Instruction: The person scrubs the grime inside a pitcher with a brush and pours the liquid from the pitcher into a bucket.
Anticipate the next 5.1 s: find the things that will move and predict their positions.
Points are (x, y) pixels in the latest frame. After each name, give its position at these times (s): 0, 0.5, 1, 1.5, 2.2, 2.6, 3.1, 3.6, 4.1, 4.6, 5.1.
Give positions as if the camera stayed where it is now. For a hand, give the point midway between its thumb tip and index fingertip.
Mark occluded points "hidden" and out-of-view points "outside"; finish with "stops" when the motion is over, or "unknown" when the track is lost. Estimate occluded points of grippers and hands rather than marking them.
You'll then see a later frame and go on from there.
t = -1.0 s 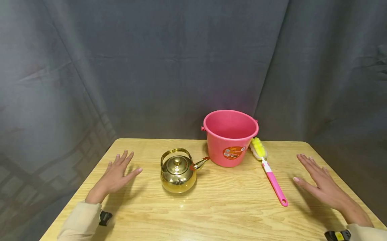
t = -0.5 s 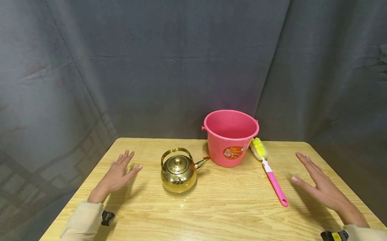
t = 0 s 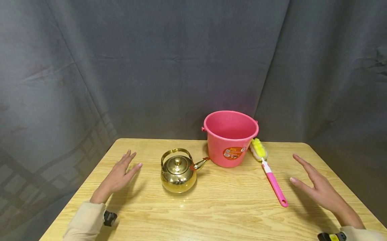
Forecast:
left hand: (137, 160) (139, 160) (139, 159) (140, 157) (147, 160) (149, 160) (149, 159) (150, 159) (151, 159) stops
right hand: (298, 168) (293, 170) (289, 171) (283, 172) (280, 174) (277, 175) (273, 174) (270, 174) (265, 174) (260, 174) (257, 175)

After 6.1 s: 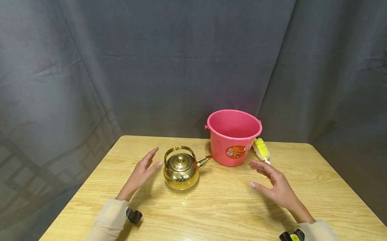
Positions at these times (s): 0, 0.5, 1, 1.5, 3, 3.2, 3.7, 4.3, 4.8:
left hand: (160, 156) (162, 156) (163, 156) (165, 157) (171, 162) (172, 163) (173, 163) (175, 164) (176, 165)
right hand: (254, 174) (249, 172) (243, 173) (237, 175) (230, 176) (229, 176) (224, 178) (220, 181) (219, 180)

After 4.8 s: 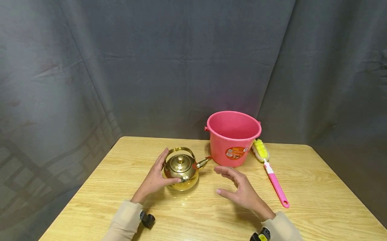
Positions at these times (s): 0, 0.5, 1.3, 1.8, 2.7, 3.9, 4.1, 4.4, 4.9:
right hand: (219, 181) (216, 180) (211, 177) (208, 175) (205, 172) (198, 168) (197, 168) (194, 167) (193, 164)

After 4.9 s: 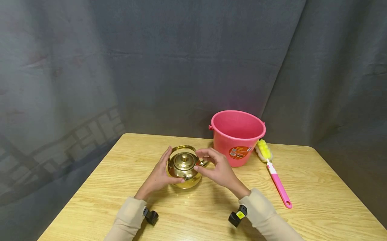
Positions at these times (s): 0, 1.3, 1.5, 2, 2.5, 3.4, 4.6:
right hand: (198, 162) (191, 157) (191, 157) (188, 157) (187, 158) (185, 158) (183, 159)

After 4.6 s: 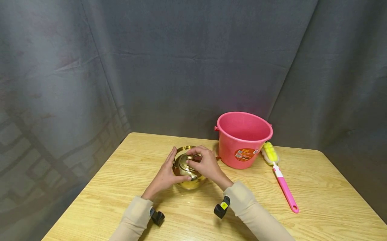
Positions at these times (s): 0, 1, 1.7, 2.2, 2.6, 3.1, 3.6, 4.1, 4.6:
gold teapot lid: (189, 162) (189, 162) (189, 161) (189, 161) (191, 161) (194, 162) (196, 163) (198, 164) (201, 165)
right hand: (188, 159) (188, 159) (190, 157) (189, 157) (192, 157) (195, 159) (198, 161) (199, 162) (203, 163)

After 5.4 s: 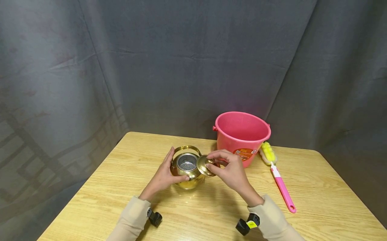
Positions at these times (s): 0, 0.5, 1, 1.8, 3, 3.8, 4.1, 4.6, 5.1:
gold teapot lid: (207, 165) (211, 166) (215, 168) (224, 172) (228, 180) (230, 183) (231, 184) (234, 185) (235, 187)
right hand: (209, 163) (213, 166) (218, 166) (227, 171) (231, 179) (233, 182) (235, 183) (237, 184) (238, 186)

